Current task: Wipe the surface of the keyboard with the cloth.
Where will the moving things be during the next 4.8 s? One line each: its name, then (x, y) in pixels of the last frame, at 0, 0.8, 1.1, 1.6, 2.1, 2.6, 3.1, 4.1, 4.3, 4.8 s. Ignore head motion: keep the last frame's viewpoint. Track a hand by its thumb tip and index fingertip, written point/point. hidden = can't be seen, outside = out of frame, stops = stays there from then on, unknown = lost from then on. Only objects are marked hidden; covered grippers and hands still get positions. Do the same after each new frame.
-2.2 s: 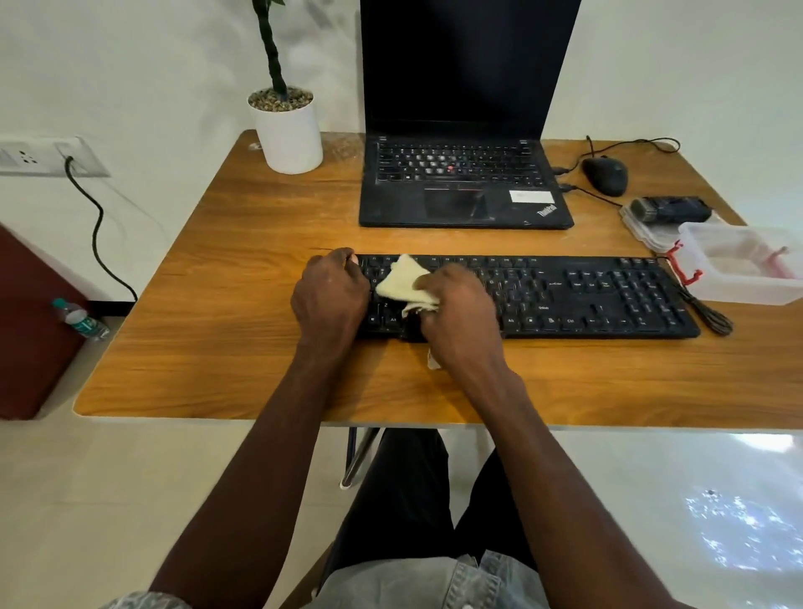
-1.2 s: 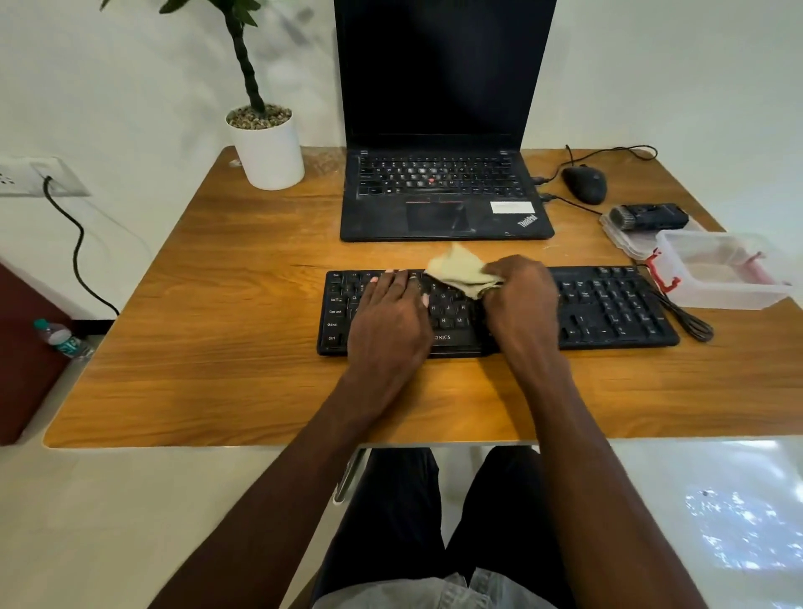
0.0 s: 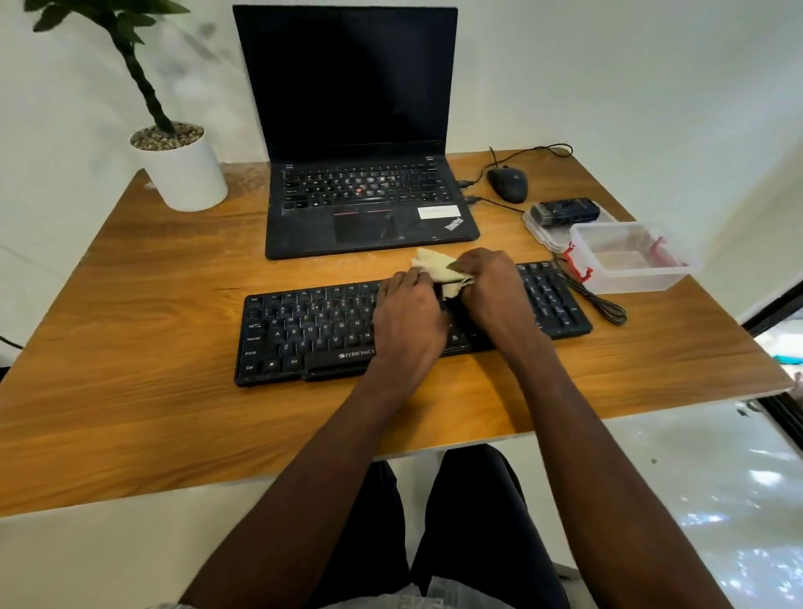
pale yellow cloth: (439, 269) (482, 259) (469, 266) (457, 271) (459, 299) (482, 298) (521, 281) (501, 263) (480, 270) (517, 283)
left hand: (437, 304)/(427, 280) (434, 300)/(430, 274) (438, 302)/(430, 269) (441, 308)/(431, 271) (441, 310)/(424, 275) (438, 302)/(432, 271) (443, 306)/(438, 283) (476, 306)/(472, 279) (469, 306)/(464, 271) (463, 297)/(454, 262)
right hand: (466, 281)/(447, 269) (512, 258)/(503, 255) (501, 265)/(484, 254) (486, 285)/(470, 263) (483, 323)/(464, 302) (525, 314)/(511, 290) (535, 301)/(531, 278) (542, 272)/(526, 251) (511, 275)/(494, 257) (563, 291)/(536, 284)

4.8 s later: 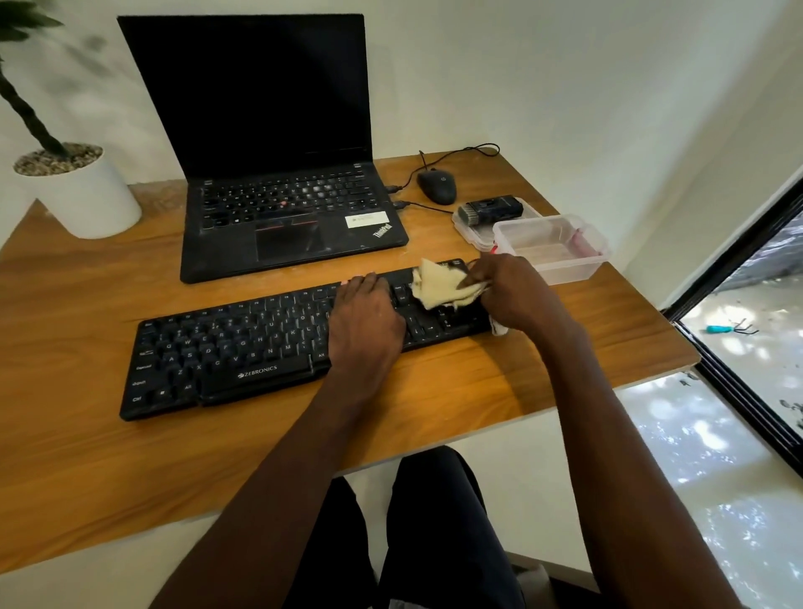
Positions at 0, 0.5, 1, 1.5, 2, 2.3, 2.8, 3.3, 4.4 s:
pale yellow cloth: (443, 286) (461, 292) (450, 287) (417, 306) (430, 272) (418, 287) (416, 302) (414, 294) (386, 271)
left hand: (390, 305)/(379, 270) (391, 304)/(378, 269) (387, 305)/(378, 272) (396, 304)/(381, 276) (386, 310)/(382, 280) (388, 311)/(383, 282) (393, 308)/(385, 286) (395, 305)/(388, 286) (330, 309)/(333, 316)
right hand: (487, 290)/(461, 285) (510, 306)/(486, 289) (484, 306)/(478, 281) (440, 332)/(424, 311) (467, 261)/(446, 246) (445, 294)/(429, 279) (442, 305)/(427, 295) (439, 295)/(422, 282) (410, 264)/(411, 258)

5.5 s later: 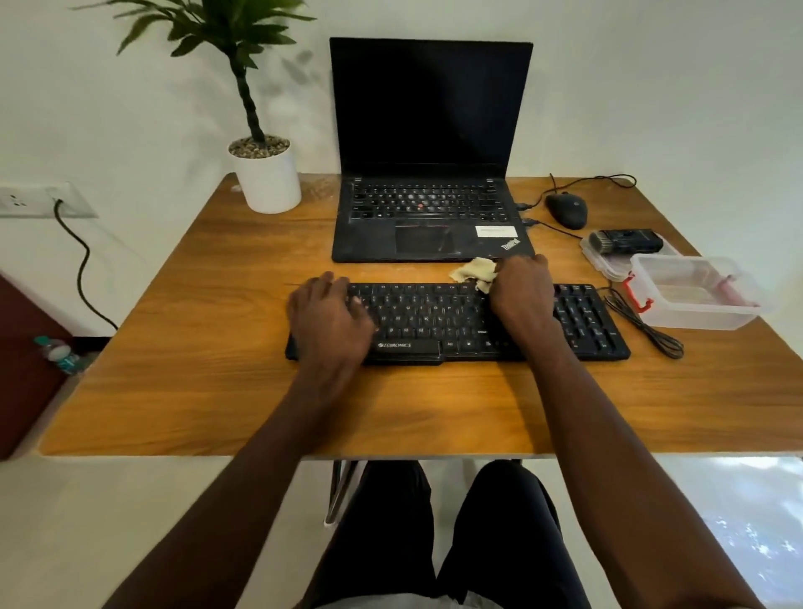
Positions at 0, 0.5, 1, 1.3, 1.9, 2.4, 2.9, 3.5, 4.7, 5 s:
pale yellow cloth: (477, 272) (404, 274) (307, 288) (327, 318) (394, 329) (468, 329) (569, 288) (596, 297) (577, 302) (599, 288)
left hand: (355, 299)/(342, 282) (293, 306)/(294, 294) (288, 314)/(289, 291) (284, 312)/(287, 293) (360, 304)/(364, 283) (424, 312)/(419, 290) (560, 322)/(545, 312) (598, 367)/(559, 323) (587, 346)/(550, 311) (586, 344)/(549, 307)
right hand: (504, 272)/(502, 277) (434, 270)/(435, 274) (345, 310)/(313, 288) (367, 328)/(332, 316) (414, 355)/(402, 330) (512, 346)/(493, 325) (612, 290)/(594, 268) (646, 312)/(623, 286) (613, 314)/(600, 301) (639, 298)/(625, 291)

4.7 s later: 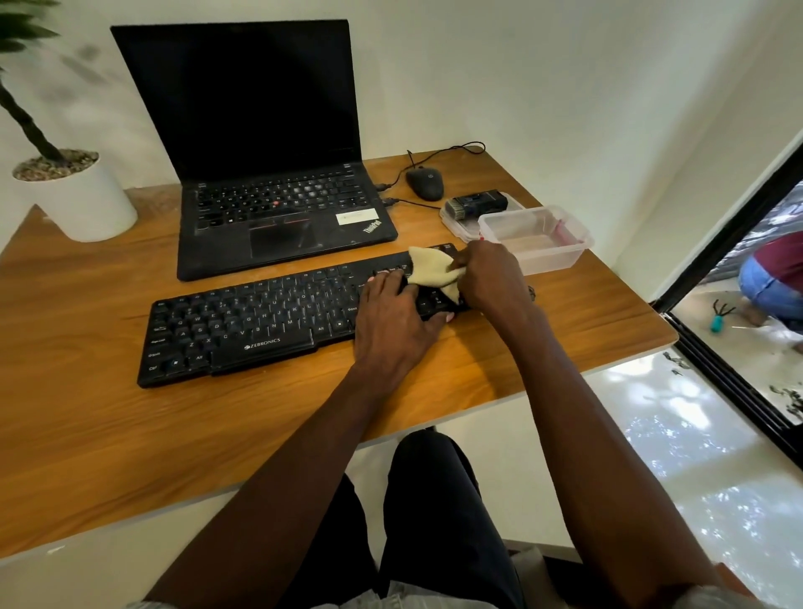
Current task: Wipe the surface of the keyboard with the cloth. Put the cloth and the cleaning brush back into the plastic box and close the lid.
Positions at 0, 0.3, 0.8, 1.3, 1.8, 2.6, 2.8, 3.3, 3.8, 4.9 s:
pale yellow cloth: (434, 270) (449, 253) (433, 279) (438, 276) (478, 273) (480, 262) (490, 270) (499, 261) (546, 199) (512, 238)
left hand: (449, 310)/(415, 284) (447, 309)/(412, 280) (438, 314)/(413, 288) (443, 311)/(416, 288) (451, 304)/(419, 281) (477, 259)/(466, 260) (476, 261)/(474, 252) (478, 246)/(477, 239) (468, 231)/(467, 225) (467, 258)/(464, 246)
right hand: (465, 275)/(455, 265) (482, 256)/(472, 251) (458, 288)/(454, 279) (454, 279)/(443, 272) (495, 252)/(478, 252) (490, 265)/(487, 243) (509, 231)/(500, 231) (508, 257)/(513, 237) (566, 208)/(570, 185) (535, 213)/(536, 201)

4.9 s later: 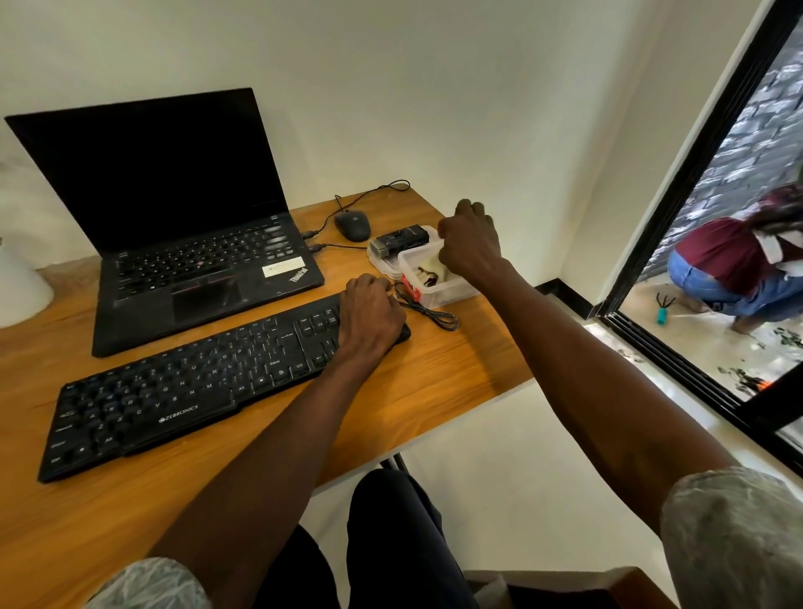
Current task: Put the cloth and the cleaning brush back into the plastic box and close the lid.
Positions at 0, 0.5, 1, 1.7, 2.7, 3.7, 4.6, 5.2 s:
black cleaning brush: (400, 241) (400, 241) (397, 240) (388, 244) (436, 271) (448, 268) stops
clear plastic lid: (398, 255) (398, 255) (398, 255) (398, 255) (398, 255) (410, 244) (424, 205) (437, 197)
left hand: (389, 295)/(386, 284) (390, 296)/(387, 288) (387, 278)/(370, 276) (362, 268)/(357, 270) (366, 275)/(367, 268) (389, 255)/(368, 254) (387, 208)/(385, 198) (389, 183)/(390, 175)
right hand: (448, 245)/(449, 233) (436, 278)/(431, 269) (421, 246)/(421, 238) (407, 245)/(391, 233) (457, 269)/(435, 254) (436, 240)/(434, 235) (452, 209)/(459, 211) (471, 194)/(468, 196)

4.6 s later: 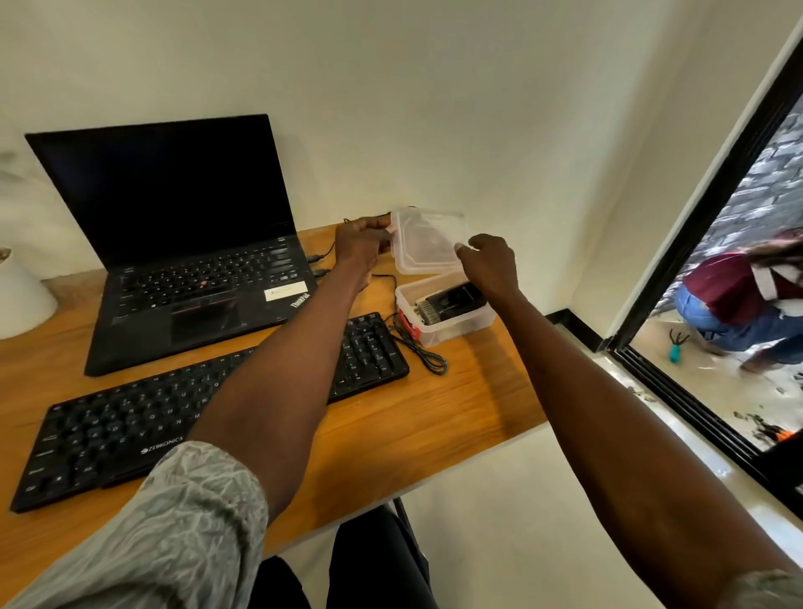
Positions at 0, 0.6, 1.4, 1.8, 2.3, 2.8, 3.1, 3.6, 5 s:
clear plastic lid: (429, 240) (444, 237) (453, 293) (455, 300) (453, 299) (450, 303) (451, 302) (449, 300) (444, 303)
left hand: (393, 239)/(392, 229) (395, 216)/(397, 208) (401, 287)/(400, 290) (411, 296)/(411, 301) (410, 294)/(395, 293) (406, 307)/(401, 307) (404, 306)/(403, 306) (406, 300)/(397, 302) (311, 333)/(291, 320)
right hand: (458, 243)/(466, 244) (479, 230)/(475, 231) (479, 272)/(483, 270) (485, 281)/(491, 283) (487, 285)/(490, 285) (486, 292)/(488, 290) (486, 294)/(486, 295) (485, 294)/(486, 291) (340, 316)/(342, 299)

